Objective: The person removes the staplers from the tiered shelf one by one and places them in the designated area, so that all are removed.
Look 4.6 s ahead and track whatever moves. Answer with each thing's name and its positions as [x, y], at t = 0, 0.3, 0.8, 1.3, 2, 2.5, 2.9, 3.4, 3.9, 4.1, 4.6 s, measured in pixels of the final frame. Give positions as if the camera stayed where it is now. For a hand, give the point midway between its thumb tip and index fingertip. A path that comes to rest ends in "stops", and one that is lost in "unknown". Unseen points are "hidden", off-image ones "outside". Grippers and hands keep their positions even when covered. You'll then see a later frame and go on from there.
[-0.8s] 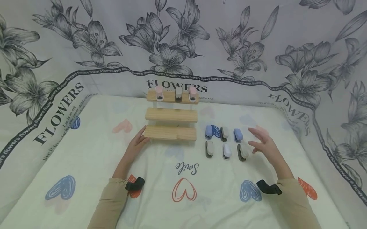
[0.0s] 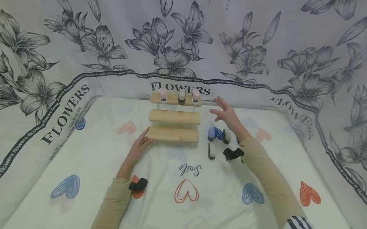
pink mini stapler: [196, 95] [196, 95] [196, 95] [196, 95] [198, 106] [209, 130] [214, 154] [214, 172] stops
right hand: [210, 102] [196, 96] [193, 94] [193, 94] [195, 104] [205, 129] [211, 154] [211, 171] [209, 172] stops

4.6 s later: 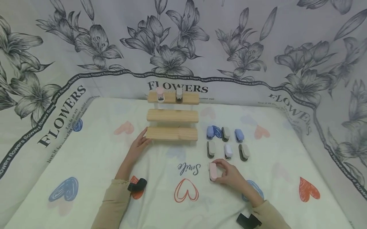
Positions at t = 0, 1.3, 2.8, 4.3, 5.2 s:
gray mini stapler: [179, 94] [179, 94] [183, 101] [225, 147] [233, 172]
right hand: [208, 172] [182, 100] [179, 98] [222, 144] [229, 171]

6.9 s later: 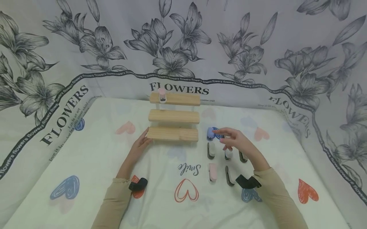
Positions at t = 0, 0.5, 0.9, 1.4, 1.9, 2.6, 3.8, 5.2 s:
pink mini stapler: [162, 95] [162, 95] [162, 95] [162, 95] [162, 95] [162, 96] [180, 111] [250, 171]
right hand: [213, 136] [196, 116] [182, 104] [168, 96] [158, 92] [154, 94] [175, 109] [247, 170]

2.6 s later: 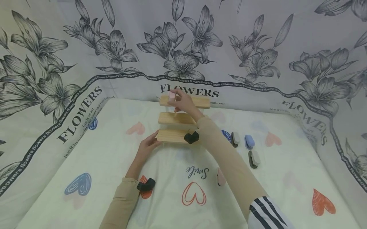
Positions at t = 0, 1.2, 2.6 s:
pink mini stapler: [172, 97] [190, 113] [261, 176]
right hand: [165, 96] [185, 111] [258, 175]

